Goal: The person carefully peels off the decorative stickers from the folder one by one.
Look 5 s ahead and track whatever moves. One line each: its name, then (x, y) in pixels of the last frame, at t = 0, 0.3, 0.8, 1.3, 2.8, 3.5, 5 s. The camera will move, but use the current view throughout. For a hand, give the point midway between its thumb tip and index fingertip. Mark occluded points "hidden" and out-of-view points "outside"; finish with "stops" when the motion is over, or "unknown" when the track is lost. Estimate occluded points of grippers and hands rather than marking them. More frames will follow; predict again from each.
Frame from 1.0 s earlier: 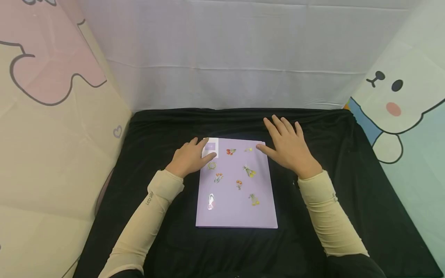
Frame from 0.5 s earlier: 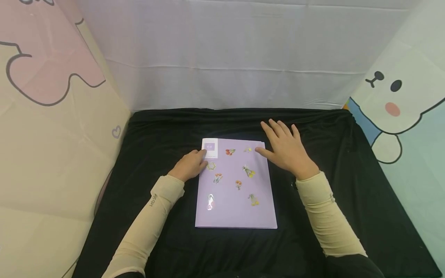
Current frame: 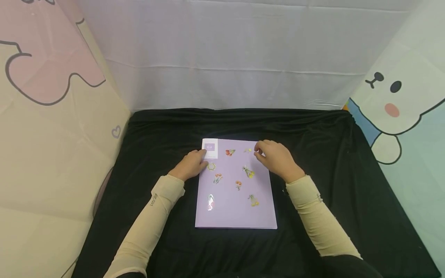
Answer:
yellow tulip bouquet sticker: (249, 172) (249, 172) (247, 174) (247, 175) (286, 163) stops
right hand: (256, 152) (250, 161) (245, 166) (245, 167) (299, 156) (291, 154) (234, 152)

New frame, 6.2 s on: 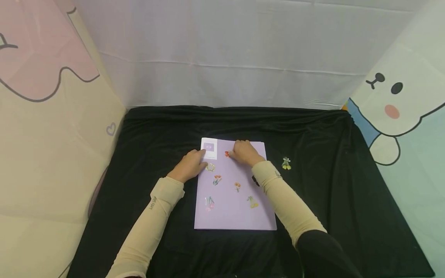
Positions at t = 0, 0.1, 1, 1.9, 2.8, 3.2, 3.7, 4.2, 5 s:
red flower bouquet sticker: (229, 154) (229, 154) (265, 147) (286, 148) stops
small yellow flower sticker: (248, 151) (248, 151) (248, 151) (248, 151) (248, 151) (248, 151) (248, 152) (249, 148) (302, 156)
right hand: (233, 151) (233, 153) (270, 149) (301, 150) (277, 146) (258, 146) (249, 148) (253, 145) (306, 155)

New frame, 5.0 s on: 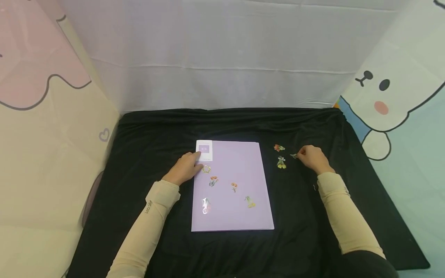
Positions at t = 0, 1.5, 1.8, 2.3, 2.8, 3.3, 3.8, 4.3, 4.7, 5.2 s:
small yellow flower sticker: (296, 155) (310, 154) stops
red tulips sticker with blue-green leaves: (213, 181) (213, 181) (213, 181) (213, 181) (212, 183) (211, 183) (212, 183) (243, 172) (279, 178) (278, 177)
right hand: (299, 154) (273, 152) (245, 159) (212, 177) (210, 179) (211, 178) (214, 177) (249, 169) (284, 174) (296, 173)

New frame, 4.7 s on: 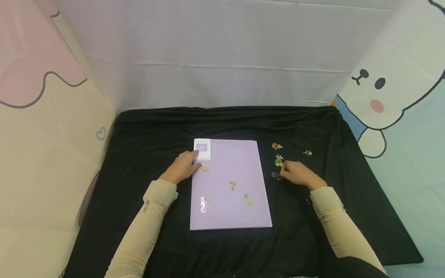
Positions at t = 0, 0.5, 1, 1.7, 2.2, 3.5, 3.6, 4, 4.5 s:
floral wreath sticker: (204, 168) (204, 168) (204, 168) (204, 168) (206, 168) (207, 168) (207, 167) (205, 165) (176, 167)
left hand: (198, 158) (198, 158) (198, 158) (202, 163) (203, 164) (205, 164) (205, 164) (202, 162) (174, 164)
right hand: (282, 172) (293, 171) (276, 167) (249, 171) stops

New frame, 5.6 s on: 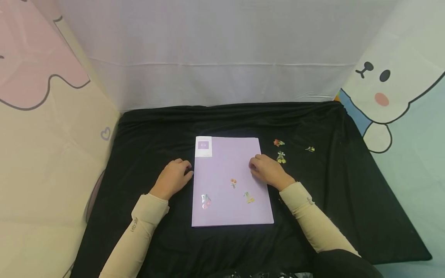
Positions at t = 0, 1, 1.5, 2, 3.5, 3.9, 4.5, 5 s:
pink tulips sticker: (206, 201) (208, 202) (208, 203) (207, 203) (176, 188) stops
left hand: (190, 170) (205, 194) (204, 196) (204, 197) (165, 186) (175, 180) (214, 178) (230, 181)

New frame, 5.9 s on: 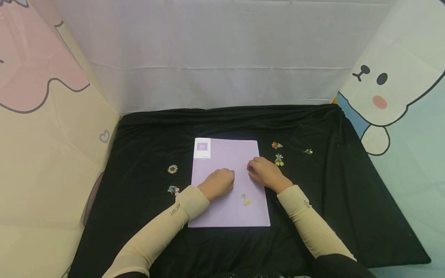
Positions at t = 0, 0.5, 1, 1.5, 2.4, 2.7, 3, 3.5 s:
small orange flower sticker: (232, 185) (231, 185) (232, 184) (213, 181) (181, 176) stops
left hand: (230, 181) (229, 181) (231, 183) (223, 177) (177, 175) (178, 173) (191, 173) (223, 188)

